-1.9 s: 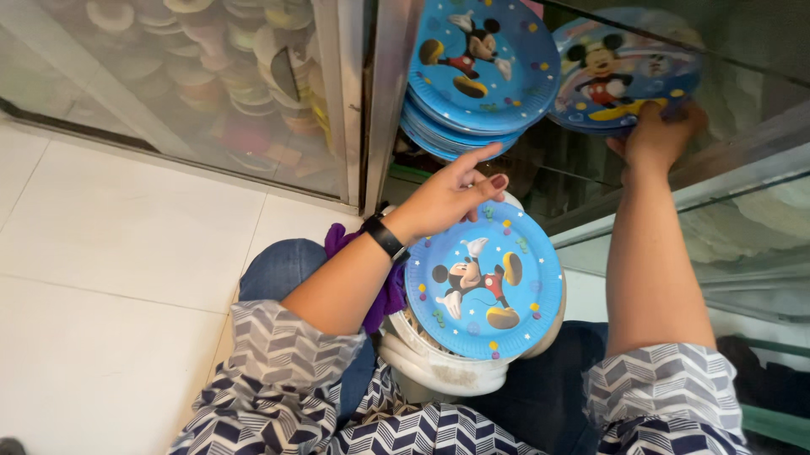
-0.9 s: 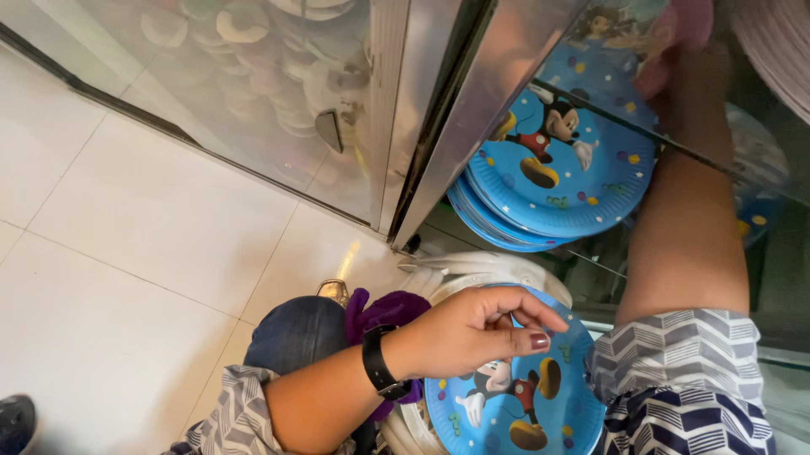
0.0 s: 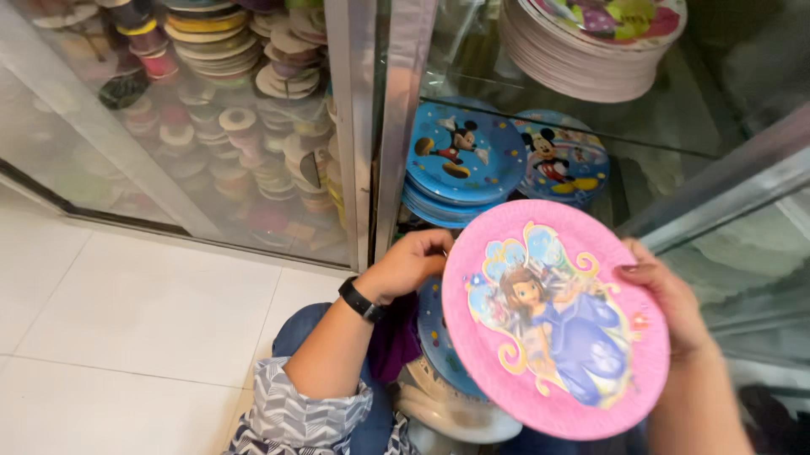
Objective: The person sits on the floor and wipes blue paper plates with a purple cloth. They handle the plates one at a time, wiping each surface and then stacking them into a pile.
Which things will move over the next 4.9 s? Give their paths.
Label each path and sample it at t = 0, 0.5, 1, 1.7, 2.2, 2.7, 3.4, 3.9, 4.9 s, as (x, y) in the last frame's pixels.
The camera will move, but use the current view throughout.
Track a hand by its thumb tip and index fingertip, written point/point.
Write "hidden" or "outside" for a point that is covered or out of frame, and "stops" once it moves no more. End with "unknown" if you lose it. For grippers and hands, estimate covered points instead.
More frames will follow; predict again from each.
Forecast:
purple cloth: (399, 339) (399, 339) (399, 339) (362, 332) (443, 273) (510, 364) (378, 257) (397, 256) (411, 236)
blue Mickey paper plate: (443, 335) (443, 335) (443, 335) (443, 335) (499, 321) (497, 320) (526, 250) (469, 147) (468, 189)
left hand: (457, 273)/(454, 272) (452, 270)/(463, 271) (445, 248)/(452, 247) (389, 352)/(398, 285) (452, 282)/(465, 250) (513, 368)/(521, 366) (378, 259)/(390, 236) (397, 256)/(407, 236) (403, 243)/(417, 220)

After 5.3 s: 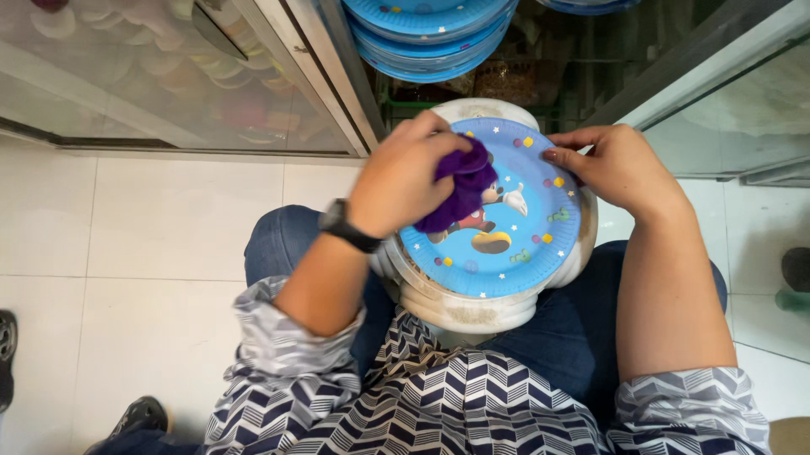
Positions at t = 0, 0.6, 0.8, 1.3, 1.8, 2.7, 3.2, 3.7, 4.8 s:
purple cloth: (461, 185) (533, 229) (521, 227) (414, 163) (366, 231) (378, 244) stops
blue Mickey paper plate: (490, 207) (486, 203) (481, 205) (484, 205) (485, 204) (510, 186) (506, 194) (501, 25) outside
blue Mickey paper plate: hidden hidden hidden hidden hidden hidden hidden (500, 205) (528, 185)
left hand: (448, 183)/(471, 154) (557, 247)/(562, 248) (555, 247)/(561, 248) (406, 152)/(424, 135) (404, 244)/(377, 204) (463, 172)/(470, 104) (437, 153)/(463, 132) (400, 84)/(397, 43) (462, 106)/(435, 26)
right hand: (548, 161)/(540, 152) (542, 162)/(539, 136) (540, 164)/(540, 138) (555, 190)/(554, 144) (549, 185)/(542, 140) (582, 184)/(608, 144) (579, 182)/(602, 142) (632, 106)/(592, 102) (589, 137)/(602, 131)

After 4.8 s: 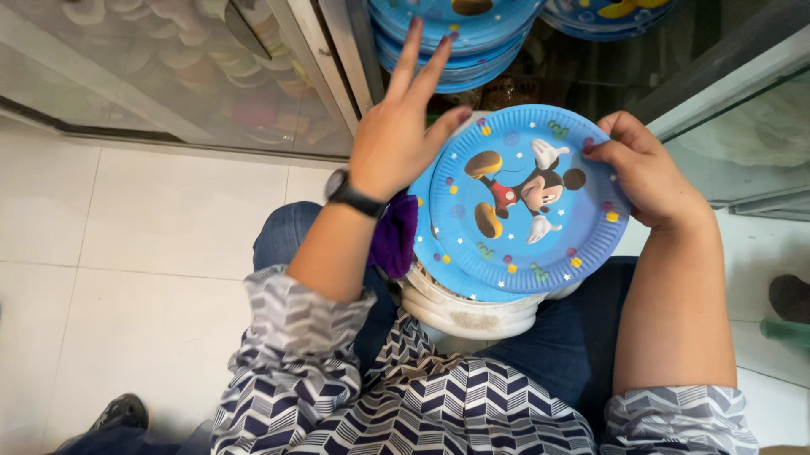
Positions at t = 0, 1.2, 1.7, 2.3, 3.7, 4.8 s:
purple cloth: (395, 235) (489, 144) (453, 146) (469, 244) stops
blue Mickey paper plate: (530, 197) (504, 144) (507, 155) (581, 94) (527, 67) outside
blue Mickey paper plate: hidden hidden hidden hidden (649, 101) (716, 33)
left hand: (473, 118)/(452, 42) (537, 197)/(557, 176) (447, 159)/(474, 145) (498, 190)/(502, 162) (428, 102)/(423, 93) (428, 78)/(401, 34)
right hand: (589, 155)/(602, 150) (577, 136)/(547, 114) (580, 160)/(558, 135) (677, 119)/(686, 92) (718, 93)/(725, 73) (782, 107)/outside

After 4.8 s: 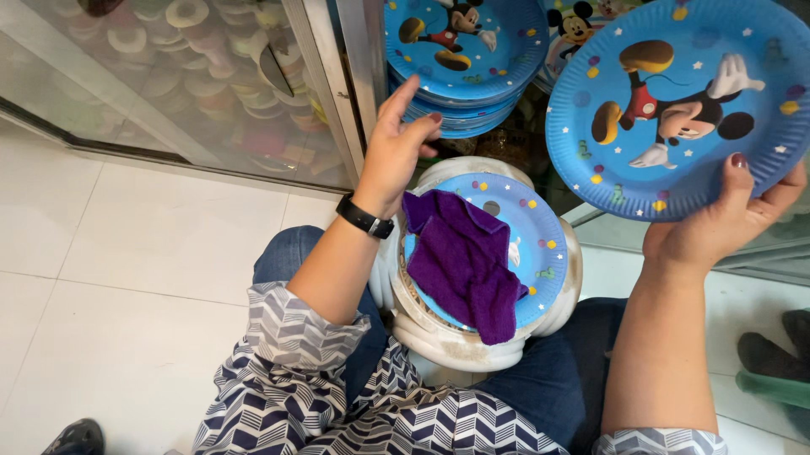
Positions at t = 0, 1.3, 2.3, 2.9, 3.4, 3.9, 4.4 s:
purple cloth: (464, 263) (510, 191) (387, 271) (387, 271) (387, 271) (387, 271) (382, 262)
blue Mickey paper plate: (680, 107) (481, 156) (564, 153) (483, 47) (482, 38) (467, 51) (460, 88)
left hand: (437, 122)/(415, 84) (507, 230)/(529, 208) (432, 225)/(418, 198) (421, 119)/(413, 93) (501, 140)/(505, 86) (475, 114)/(454, 78) (403, 279)/(403, 215)
right hand: (735, 171)/(782, 158) (567, 208)/(566, 161) (678, 158)/(625, 123) (652, 162)/(611, 138) (628, 165)/(594, 143) (618, 170)/(592, 148) (535, 244)/(537, 202)

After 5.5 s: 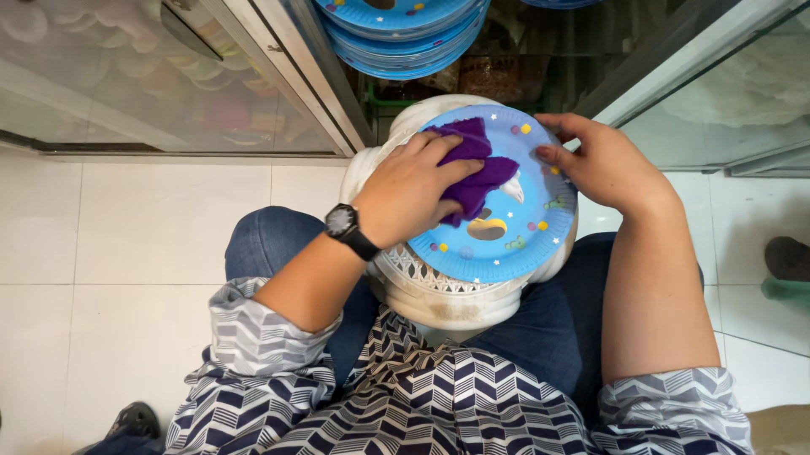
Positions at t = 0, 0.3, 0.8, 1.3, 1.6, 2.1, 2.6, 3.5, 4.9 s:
purple cloth: (468, 171) (544, 201) (378, 174) (357, 258) stops
blue Mickey paper plate: (491, 193) (477, 196) (477, 192) (470, 191) (485, 175) (487, 171) (485, 167) (420, 31) outside
blue Mickey paper plate: hidden hidden hidden hidden hidden hidden hidden (496, 173) (495, 152)
left hand: (461, 217)/(481, 171) (530, 230)/(553, 217) (356, 192)/(373, 173) (422, 187)/(404, 121) (426, 181)/(427, 124) (481, 313)/(541, 198) (480, 300)/(521, 173) (458, 145)/(450, 125) (468, 287)/(505, 194)
right hand: (541, 157)/(533, 130) (548, 135)/(535, 132) (537, 167)/(534, 128) (538, 160)/(537, 131) (561, 119)/(562, 109) (573, 109)/(555, 81) (585, 97)/(563, 75) (583, 100)/(566, 80) (594, 90)/(580, 67)

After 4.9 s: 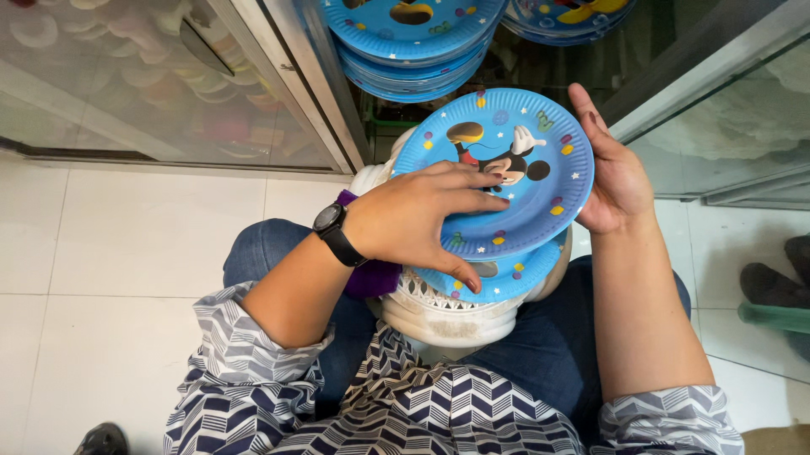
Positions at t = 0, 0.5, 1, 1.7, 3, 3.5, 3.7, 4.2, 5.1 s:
blue Mickey paper plate: (494, 173) (492, 157) (482, 167) (476, 171) (455, 37) (431, 15) (419, 15) (412, 16) (412, 16)
blue Mickey paper plate: hidden (510, 232) hidden hidden (489, 187) (483, 199) (482, 200) (494, 176) (507, 151)
left hand: (471, 302)/(507, 213) (475, 250)/(495, 201) (480, 264)/(500, 203) (484, 224)/(493, 138) (392, 95)/(387, 48) (434, 99)/(418, 37) (424, 73)/(416, 37) (420, 85)/(406, 52) (442, 131)/(439, 85)
right hand: (588, 120)/(575, 98) (578, 132)/(584, 91) (586, 126)/(582, 92) (570, 160)/(544, 105) (567, 140)/(563, 100) (553, 145)/(543, 110) (553, 145)/(543, 110) (582, 126)/(577, 96) (609, 113)/(612, 86)

